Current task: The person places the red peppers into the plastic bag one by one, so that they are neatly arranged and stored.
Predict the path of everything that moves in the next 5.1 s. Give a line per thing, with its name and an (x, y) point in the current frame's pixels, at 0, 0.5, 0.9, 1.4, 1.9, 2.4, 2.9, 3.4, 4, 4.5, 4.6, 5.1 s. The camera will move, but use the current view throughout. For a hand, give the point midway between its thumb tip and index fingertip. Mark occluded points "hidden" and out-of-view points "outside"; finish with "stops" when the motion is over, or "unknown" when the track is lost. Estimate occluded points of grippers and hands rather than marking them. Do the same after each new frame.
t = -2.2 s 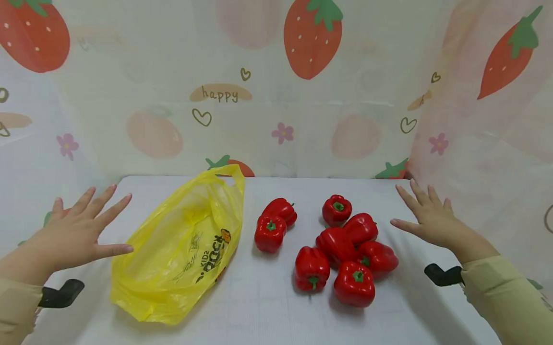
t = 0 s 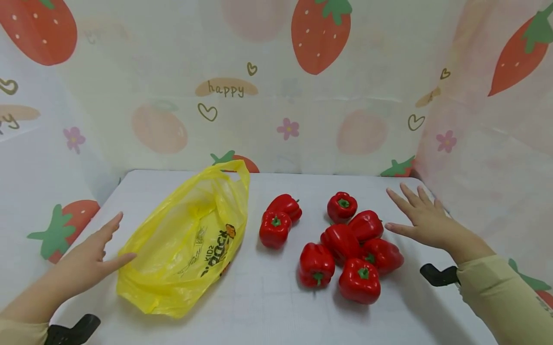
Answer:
yellow plastic bag: (187, 241) (187, 241) (185, 241) (185, 240) (188, 238) (196, 234) (202, 230) stops
left hand: (138, 229) (140, 238) (139, 241) (138, 241) (141, 235) (151, 228) (158, 223) stops

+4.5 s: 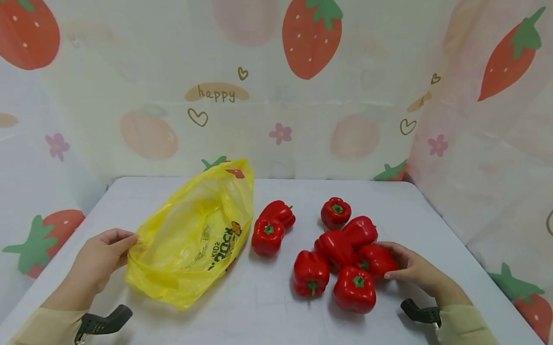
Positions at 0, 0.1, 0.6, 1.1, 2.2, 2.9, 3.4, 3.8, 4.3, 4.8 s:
red bell pepper: (377, 261) (376, 260) (376, 259) (378, 258) (385, 248) (379, 232) (365, 211) (348, 203) (324, 197) (291, 192)
right hand: (367, 253) (367, 255) (368, 255) (370, 253) (380, 241) (376, 227) (362, 208) (347, 200) (324, 192) (293, 187)

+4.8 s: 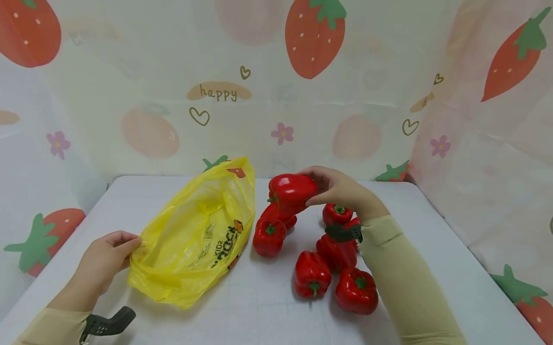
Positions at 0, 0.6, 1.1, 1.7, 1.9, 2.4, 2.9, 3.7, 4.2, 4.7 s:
red bell pepper: (293, 193) (248, 194) (212, 209) (183, 236) (179, 238) (178, 248) (175, 252) stops
right hand: (295, 187) (254, 189) (219, 204) (194, 227) (190, 230) (188, 238) (191, 240) (193, 236) (199, 230) (207, 221)

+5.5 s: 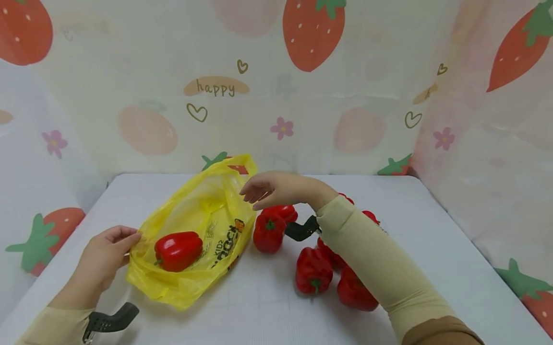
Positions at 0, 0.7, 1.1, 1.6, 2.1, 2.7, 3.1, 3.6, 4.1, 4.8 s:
red bell pepper: (370, 218) (370, 218) (370, 218) (370, 218) (370, 218) (370, 218) (364, 229) stops
right hand: (246, 201) (296, 193) (325, 198) (350, 201) (363, 207) (361, 215) (358, 218) (359, 221) stops

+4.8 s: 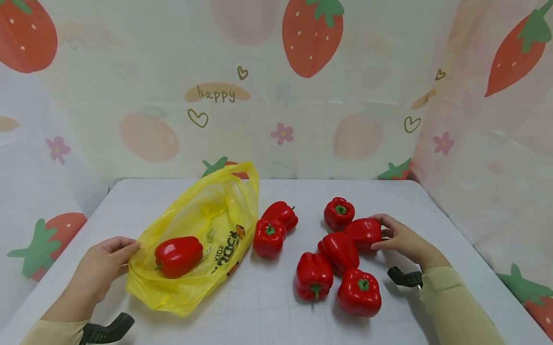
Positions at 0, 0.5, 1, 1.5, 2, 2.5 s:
red bell pepper: (364, 234) (367, 230) (371, 223) (372, 211) (358, 197) (338, 189)
right hand: (358, 229) (363, 225) (368, 217) (369, 206) (357, 192) (338, 186)

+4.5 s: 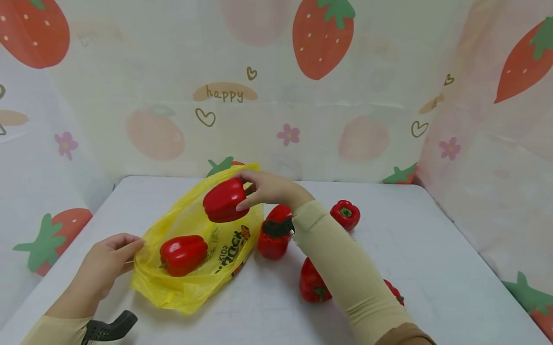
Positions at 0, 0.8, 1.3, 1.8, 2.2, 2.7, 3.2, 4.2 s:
red bell pepper: (226, 200) (205, 211) (193, 213) (184, 217) (184, 222) stops
red bell pepper: (393, 293) (407, 279) stops
right hand: (232, 194) (211, 205) (199, 206) (191, 208) (188, 212) (191, 213) (202, 205) (219, 185)

